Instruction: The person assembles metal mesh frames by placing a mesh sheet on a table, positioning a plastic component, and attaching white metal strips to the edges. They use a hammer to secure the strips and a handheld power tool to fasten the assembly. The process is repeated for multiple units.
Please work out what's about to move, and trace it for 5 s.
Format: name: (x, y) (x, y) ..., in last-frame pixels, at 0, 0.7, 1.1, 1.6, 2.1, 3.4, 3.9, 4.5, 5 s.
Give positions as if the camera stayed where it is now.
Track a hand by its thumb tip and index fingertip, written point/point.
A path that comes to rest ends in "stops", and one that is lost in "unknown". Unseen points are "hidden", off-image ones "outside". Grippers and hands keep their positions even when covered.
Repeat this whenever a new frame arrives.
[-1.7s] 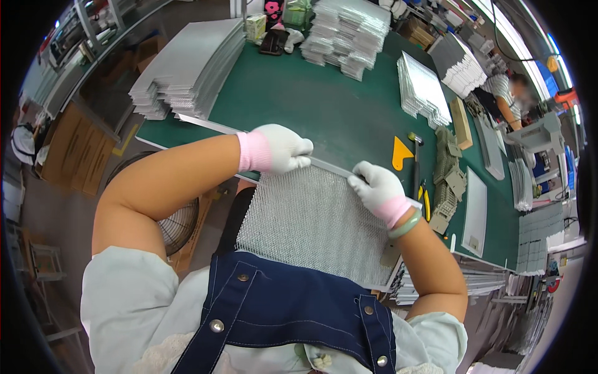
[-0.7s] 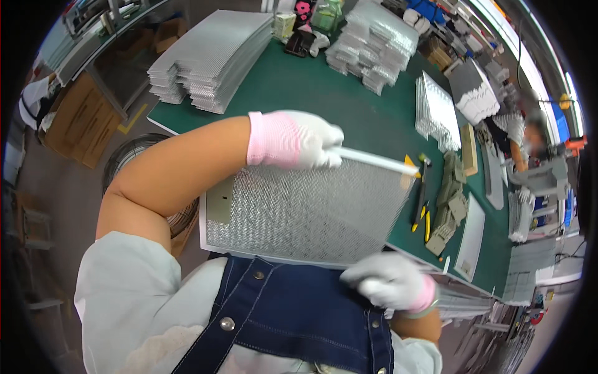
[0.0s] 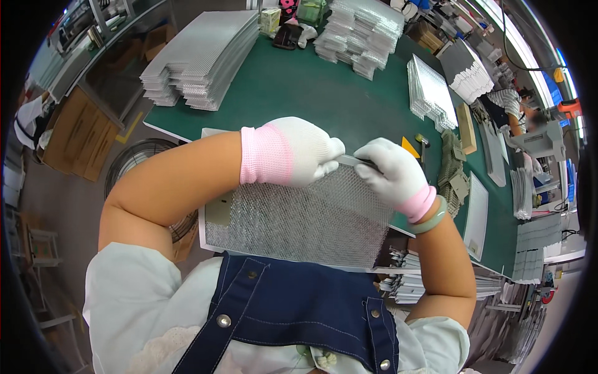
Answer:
metal mesh panel with white edge frame: (299, 213) (299, 208) (301, 211) (307, 188) (428, 89) (387, 102) (332, 232) (391, 112) (386, 95)
left hand: (328, 167)/(321, 159) (332, 168)/(323, 159) (341, 176)/(331, 170) (335, 155)/(326, 151) (386, 65)/(392, 51) (330, 124)/(332, 120) (304, 156)/(312, 148) (309, 145)/(322, 128) (374, 51)/(375, 44)
right hand: (357, 166)/(360, 158) (370, 178)/(384, 179) (372, 184)/(380, 187) (398, 294)/(388, 299) (468, 145)/(473, 128) (384, 157)/(383, 141) (358, 172)/(358, 170) (356, 177)/(359, 165) (446, 107)/(445, 93)

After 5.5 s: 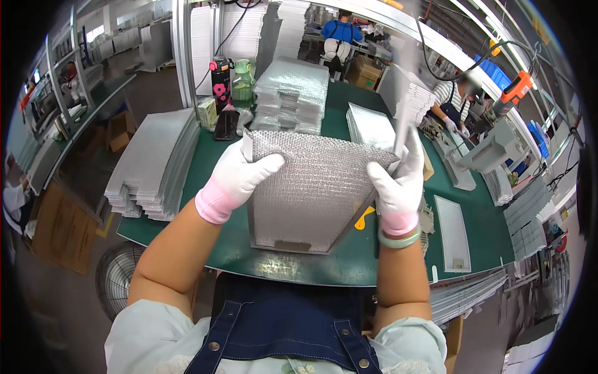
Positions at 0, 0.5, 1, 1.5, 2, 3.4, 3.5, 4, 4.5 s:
metal mesh panel with white edge frame: (313, 189) (310, 191) (325, 236) (323, 246) (331, 246) (328, 255) (324, 258) (337, 260) (322, 193)
left hand: (281, 160)/(288, 142) (282, 165)/(290, 142) (310, 223)/(312, 203) (321, 207)/(325, 197) (318, 189)/(310, 169) (331, 209)/(330, 184) (327, 211)/(326, 186) (333, 233)/(324, 196) (368, 251)/(360, 227)
right hand: (369, 165)/(398, 125) (381, 178)/(383, 138) (399, 221)/(397, 186) (371, 209)/(365, 188) (379, 216)/(372, 198) (338, 205)/(346, 188) (333, 206)/(341, 192) (350, 213)/(351, 202) (358, 252)/(360, 231)

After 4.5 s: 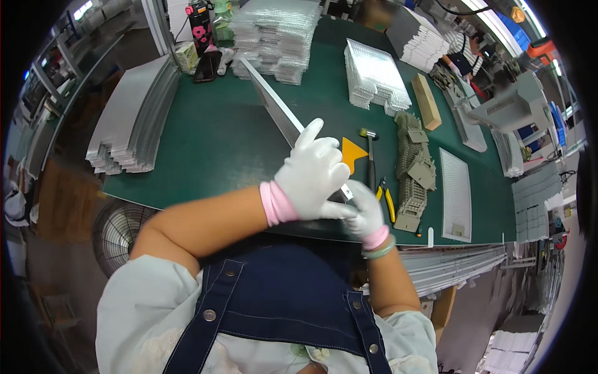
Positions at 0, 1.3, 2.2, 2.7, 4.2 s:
metal mesh panel with white edge frame: (292, 131) (313, 130) (331, 122) (326, 122) (310, 129)
orange power driver with grey feeder attachment: (520, 96) (520, 96) (486, 108) (479, 126) (459, 100)
hammer with black handle: (371, 163) (381, 177) (393, 204) stops
left hand: (347, 204)/(338, 174) (360, 198)/(349, 180) (393, 190)/(398, 168) (390, 185)/(385, 176) (359, 196)/(363, 178)
right hand: (339, 203)/(344, 178) (392, 190)/(394, 176) (544, 106)/(539, 89) (544, 120)/(537, 106) (526, 96)/(510, 77)

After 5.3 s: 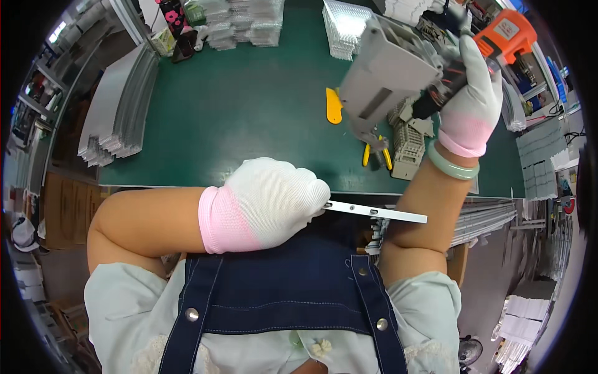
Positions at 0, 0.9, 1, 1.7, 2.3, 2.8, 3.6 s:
metal mesh panel with white edge frame: (341, 211) (354, 187) (351, 181) (348, 183) (344, 188) (349, 175) (473, 154)
orange power driver with grey feeder attachment: (413, 69) (479, 66) (492, 57) (431, 44) (434, 51) (444, 11) (508, 36)
left hand: (307, 211)/(304, 203) (329, 181)/(322, 172) (337, 169)/(324, 165) (343, 167)/(339, 159) (348, 168)/(349, 159) (323, 160)/(327, 144) (277, 176)/(288, 149)

